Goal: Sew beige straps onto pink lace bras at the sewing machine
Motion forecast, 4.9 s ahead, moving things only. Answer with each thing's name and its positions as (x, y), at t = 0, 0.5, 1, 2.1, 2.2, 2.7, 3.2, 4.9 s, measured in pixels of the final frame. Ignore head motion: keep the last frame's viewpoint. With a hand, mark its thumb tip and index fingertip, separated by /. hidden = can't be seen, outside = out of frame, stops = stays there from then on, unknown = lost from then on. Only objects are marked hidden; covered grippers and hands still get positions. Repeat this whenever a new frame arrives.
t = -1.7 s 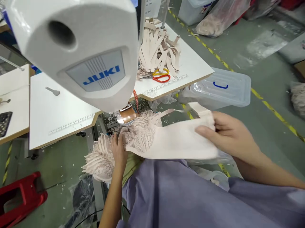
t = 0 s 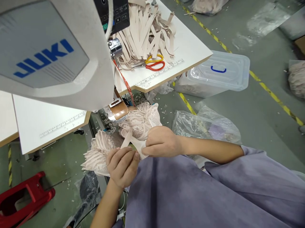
pink lace bra with attached straps: (137, 134) (148, 130) (153, 121) hidden hidden hidden hidden hidden
pink lace bra: hidden hidden hidden (137, 156) (143, 150) (152, 125) (160, 117) (127, 131)
left hand: (135, 155)/(139, 158) (159, 149)/(135, 133) (139, 142)/(134, 133) (124, 145)/(126, 146) (128, 136)/(130, 137) (140, 120)/(137, 131) (152, 112)/(149, 103) (117, 115)/(120, 107)
right hand: (145, 151)/(144, 153) (151, 120)/(148, 125) (186, 97)/(194, 96) unknown

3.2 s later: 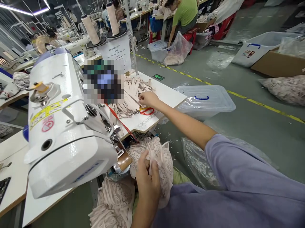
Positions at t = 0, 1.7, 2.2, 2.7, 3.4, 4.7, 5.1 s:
pink lace bra: (160, 168) (133, 188) (135, 185) (136, 182) (136, 176) (133, 178) (134, 175)
left hand: (151, 164)/(147, 154) (123, 172)/(125, 162) (123, 172)/(124, 162) (123, 169)/(125, 162) (121, 176)/(123, 169) (119, 173)/(120, 165) (118, 173)/(119, 164)

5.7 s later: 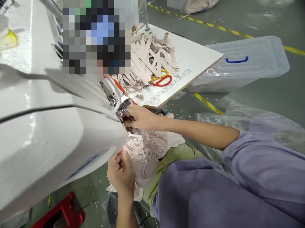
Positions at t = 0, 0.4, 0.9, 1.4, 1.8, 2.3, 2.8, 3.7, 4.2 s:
pink lace bra: (145, 154) (147, 153) (147, 153) (206, 167) (167, 163) (162, 161) (168, 170) (170, 171) (161, 173)
beige strap: (131, 134) (131, 134) (130, 139) (171, 110) (194, 108) (163, 143) (160, 156) (149, 167) (151, 169)
left hand: (125, 153)/(122, 149) (127, 149)/(126, 150) (127, 151)/(125, 150) (196, 170)/(199, 178) (143, 174)/(144, 176) (137, 159)/(139, 155) (150, 164)/(153, 167) (148, 169)/(149, 173) (143, 165)/(146, 167)
right hand: (125, 123)/(124, 122) (127, 122)/(125, 121) (129, 121)/(128, 120) (170, 112)/(172, 108) (210, 71)/(215, 70) (158, 148)/(159, 144) (156, 162)/(154, 162) (155, 175)/(157, 177) (151, 172)/(146, 175)

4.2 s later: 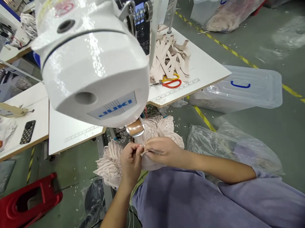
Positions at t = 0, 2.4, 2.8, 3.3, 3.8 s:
pink lace bra: (155, 155) (165, 146) (150, 144) (153, 140) (154, 134)
beige strap: (147, 151) (134, 126) (137, 129) (143, 124) hidden
left hand: (140, 147)/(142, 150) (121, 140)/(135, 125) (125, 138)/(133, 130) (132, 136)/(135, 127) (131, 135)/(134, 126)
right hand: (147, 152)/(141, 155) (138, 126)/(139, 128) (142, 127)/(136, 127) (145, 125)/(136, 119) (140, 117)/(131, 114)

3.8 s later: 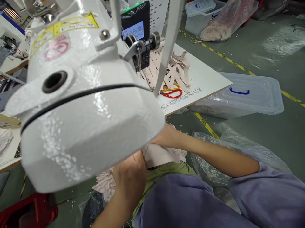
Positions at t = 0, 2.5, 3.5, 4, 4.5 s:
pink lace bra: (160, 154) (167, 172) (175, 181) (168, 184) (161, 183)
beige strap: hidden (136, 170) (150, 176) (145, 177) (143, 175)
red and yellow scissors: (169, 92) (169, 92) (168, 93) (174, 104) (170, 163)
right hand: (143, 134)/(133, 131) (142, 175)/(139, 168) (176, 91)/(172, 88) (180, 107)/(178, 101) (179, 177)/(170, 162)

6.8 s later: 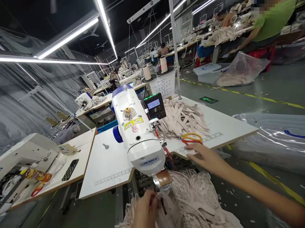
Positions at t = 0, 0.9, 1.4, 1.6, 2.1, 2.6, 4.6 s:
pink lace bra: (191, 217) (184, 188) (181, 184) (181, 184) (181, 184) (183, 184) outside
beige strap: (162, 201) (165, 174) hidden hidden hidden hidden (176, 227)
left hand: (158, 197)/(159, 199) (167, 187)/(166, 178) (164, 184)/(165, 180) (165, 184)/(165, 179) (160, 183)/(160, 178) (164, 182)/(163, 177) outside
right hand: (187, 155)/(183, 152) (165, 162)/(167, 162) (162, 159)/(161, 159) (162, 159)/(162, 159) (161, 159)/(161, 159) (164, 159)/(164, 160) outside/(218, 221)

